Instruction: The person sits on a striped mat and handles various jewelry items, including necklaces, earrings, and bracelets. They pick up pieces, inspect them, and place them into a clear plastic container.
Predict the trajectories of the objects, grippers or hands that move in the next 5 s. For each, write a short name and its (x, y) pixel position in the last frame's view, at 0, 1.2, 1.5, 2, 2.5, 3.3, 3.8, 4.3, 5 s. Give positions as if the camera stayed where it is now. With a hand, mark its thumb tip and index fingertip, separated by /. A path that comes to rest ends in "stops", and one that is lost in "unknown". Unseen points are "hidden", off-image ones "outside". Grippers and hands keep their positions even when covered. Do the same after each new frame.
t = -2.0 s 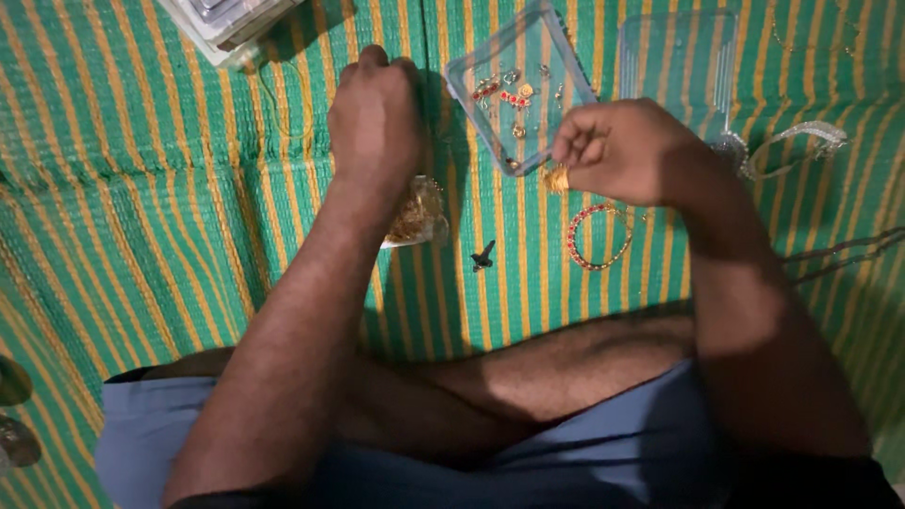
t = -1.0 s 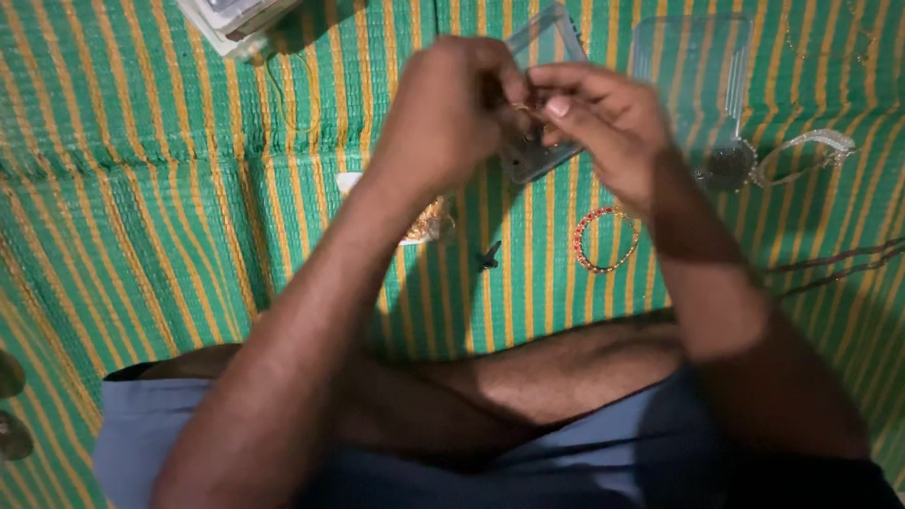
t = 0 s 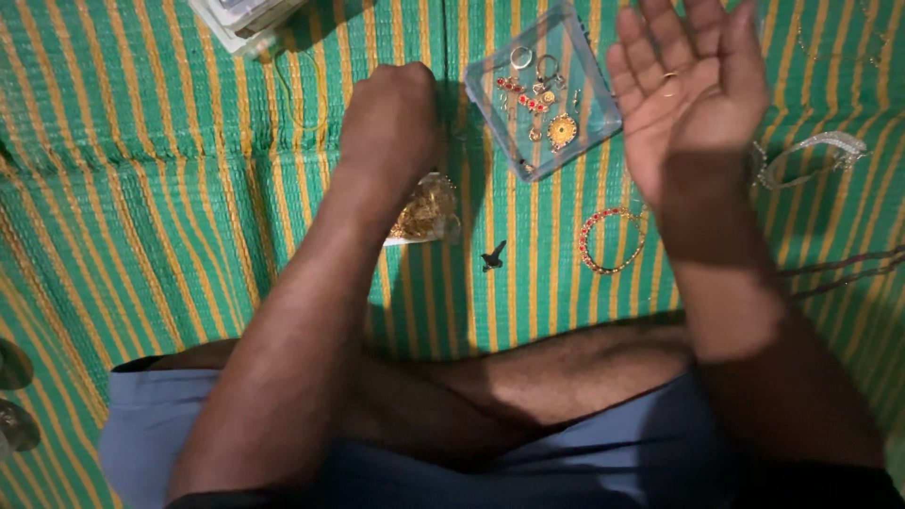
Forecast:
silver medallion necklace: (756, 163) (756, 163) (739, 165) (721, 167) (711, 168) (747, 167) (818, 153) outside (646, 52)
left hand: (430, 111)/(425, 93) (501, 125)/(512, 113) (552, 228)/(554, 221) (538, 262)/(531, 253) (549, 256)/(541, 240) (544, 234)/(538, 217) (630, 202)/(651, 81) (536, 87)/(537, 89) outside
right hand: (752, 15)/outside (855, 64)/(805, 55) (664, 168)/(676, 158) (648, 179)/(666, 162) (704, 188)/(750, 129) (745, 174)/(767, 155) (755, 174)/(771, 155) (858, 109)/(898, 54) (605, 68)/(597, 50)

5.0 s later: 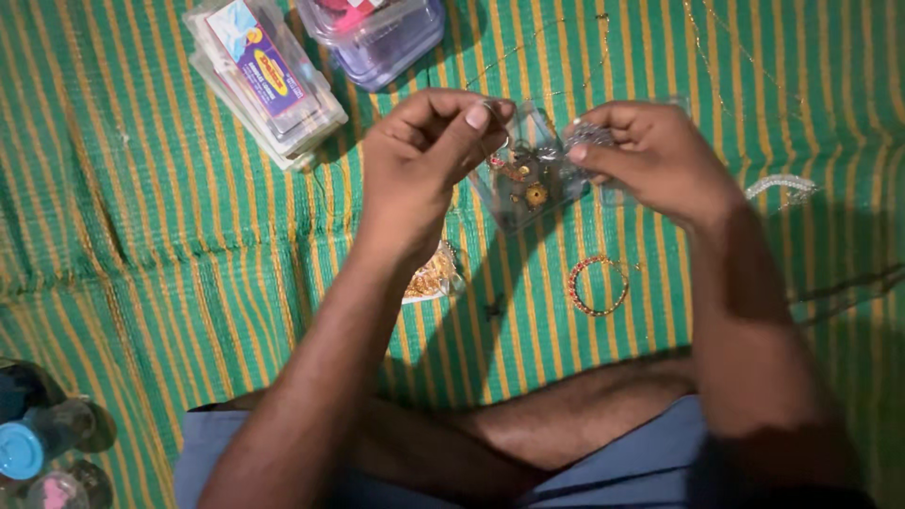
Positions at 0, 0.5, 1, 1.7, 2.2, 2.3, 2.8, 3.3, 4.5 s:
silver medallion necklace: (590, 144) (524, 170) (498, 203) (513, 204) stops
red and gold bead bracelet: (598, 287) (598, 287) (598, 287) (598, 287) (598, 287) (598, 287) (598, 280) (563, 229) (511, 154)
left hand: (477, 113)/(486, 111) (495, 144)/(503, 142) (493, 148)/(499, 153) (504, 165)/(508, 168) (509, 212)/(512, 204) (507, 213)/(508, 208) (522, 224)/(519, 212) (552, 237)/(555, 216) (503, 201)/(502, 182)
right hand: (575, 154)/(569, 141) (528, 185)/(524, 165) (516, 196)/(504, 171) (538, 171)/(532, 161) (570, 178)/(568, 172) (584, 206)/(584, 203) (605, 250)/(601, 241) (567, 221)/(558, 207) (545, 167)/(552, 137)

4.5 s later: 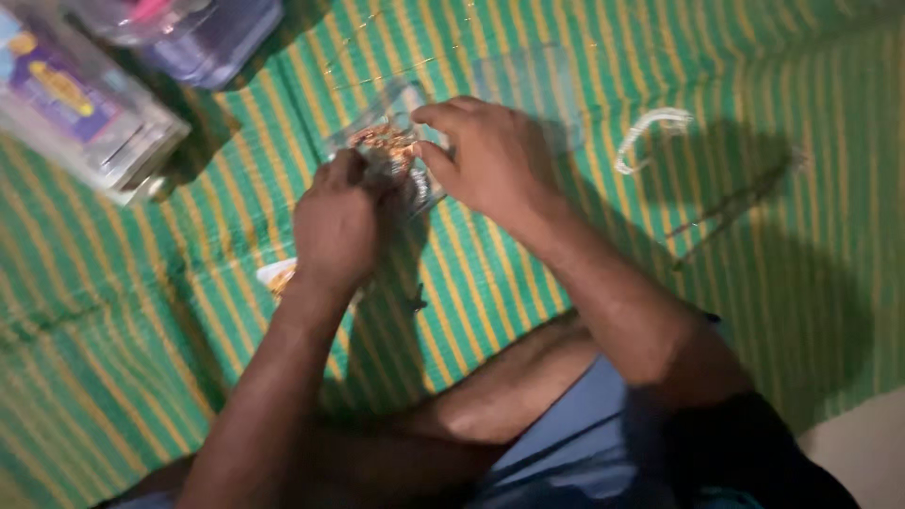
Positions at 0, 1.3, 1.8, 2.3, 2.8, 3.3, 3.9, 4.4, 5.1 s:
red and gold bead bracelet: (385, 147) (355, 174) stops
white rhinestone bracelet: (652, 134) (434, 180) (380, 153) (323, 114) (358, 149) (354, 155) (356, 165) (355, 171) (357, 177)
left hand: (394, 196)/(388, 176) (359, 148)/(437, 160) (372, 146)/(347, 102) (258, 96)/(293, 100) (357, 140)/(373, 141) (361, 161)/(364, 179) (351, 190)/(328, 160) (360, 163)/(339, 159) (365, 186)/(370, 165)
right hand: (426, 153)/(425, 118) (456, 197)/(458, 185) (423, 154)/(407, 145) (458, 106)/(452, 133) (423, 123)/(419, 141) (404, 166)/(400, 164) (417, 149)/(414, 137) (396, 170)/(388, 171) (421, 160)/(404, 146)

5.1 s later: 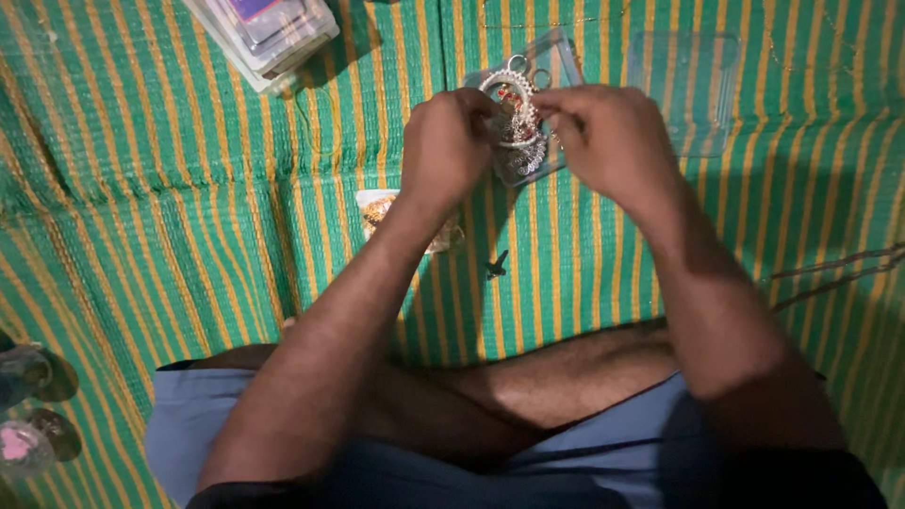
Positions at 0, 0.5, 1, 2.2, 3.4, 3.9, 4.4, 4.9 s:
white rhinestone bracelet: (511, 107) (555, 79) (559, 81) (616, 77) stops
long maroon bead necklace: (839, 273) (839, 273) (843, 227) (790, 64) (820, 203) (874, 203) outside (814, 64)
left hand: (484, 130)/(496, 110) (511, 142)/(514, 131) (534, 135)/(528, 114) (635, 120)/(632, 4) (668, 160)/(645, 162) (641, 134)/(638, 148) (625, 201)/(656, 166) (612, 142)/(628, 104)
right hand: (551, 116)/(538, 98) (545, 114)/(552, 105) outside (867, 37)/(830, 35) outside outside outside outside

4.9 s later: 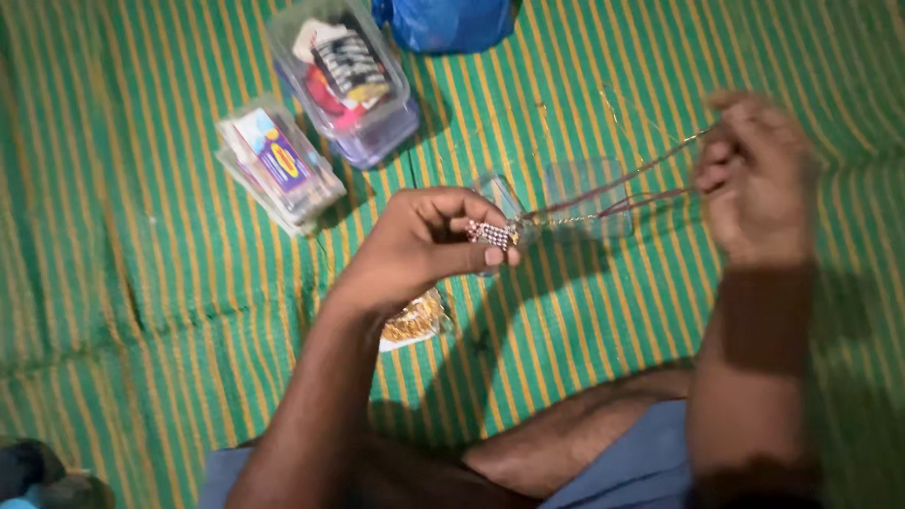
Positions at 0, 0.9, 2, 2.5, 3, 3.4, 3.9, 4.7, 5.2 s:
long maroon bead necklace: (594, 202) (516, 210) (483, 206) (475, 213) (530, 200) (497, 201) (496, 232) (534, 210) (480, 219)
left hand: (500, 256)/(507, 232) (490, 197)/(515, 197) (482, 201)/(492, 193) (458, 192)/(467, 197) (445, 189)/(448, 190) (412, 162)/(414, 165) (492, 224)/(491, 209) (457, 226)/(455, 220) (458, 240)/(463, 225)
right hand: (743, 113)/(722, 105) (526, 216)/(495, 201) (491, 223)/(494, 230) (516, 229)/(502, 209) (618, 199)/(608, 182) (597, 245)/(583, 234) (536, 227)/(486, 218) (584, 198)/(576, 182) (498, 211)/(482, 198)

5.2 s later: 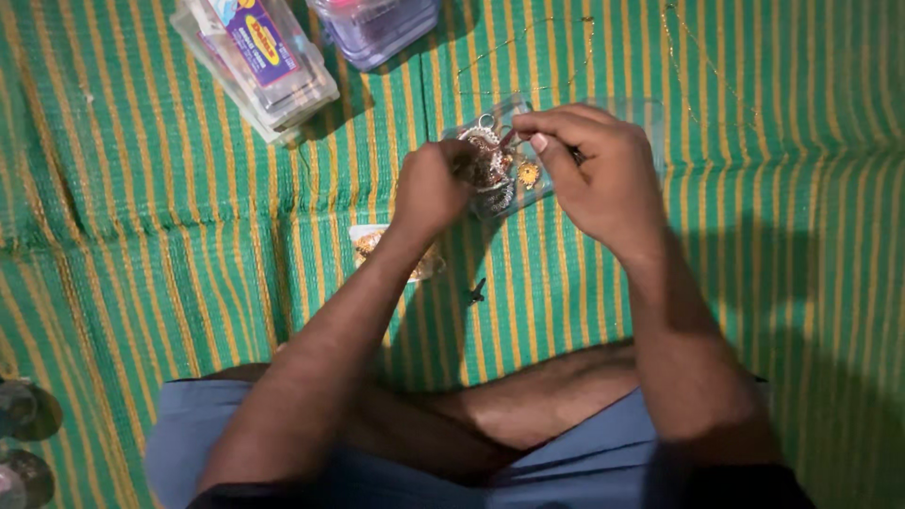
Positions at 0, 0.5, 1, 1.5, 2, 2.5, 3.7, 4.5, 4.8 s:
small black bird-shaped pendant: (477, 293) (477, 293) (477, 293) (477, 293) (490, 283) (502, 203) hidden hidden hidden
left hand: (465, 168)/(472, 151) (449, 149)/(457, 137) (462, 143)/(462, 133) (457, 140)/(458, 132) (463, 142)/(457, 135) (465, 146)/(458, 140) (483, 153)/(486, 143) (458, 147)/(448, 128) (224, 243)/(222, 239)
right hand: (538, 135)/(521, 117) (507, 157)/(494, 139) (493, 155)/(475, 129) (491, 253)/(482, 239) (505, 284)/(507, 273) (507, 206)/(515, 201) (525, 180)/(538, 187) (490, 171)/(486, 170) (477, 241)/(466, 213)

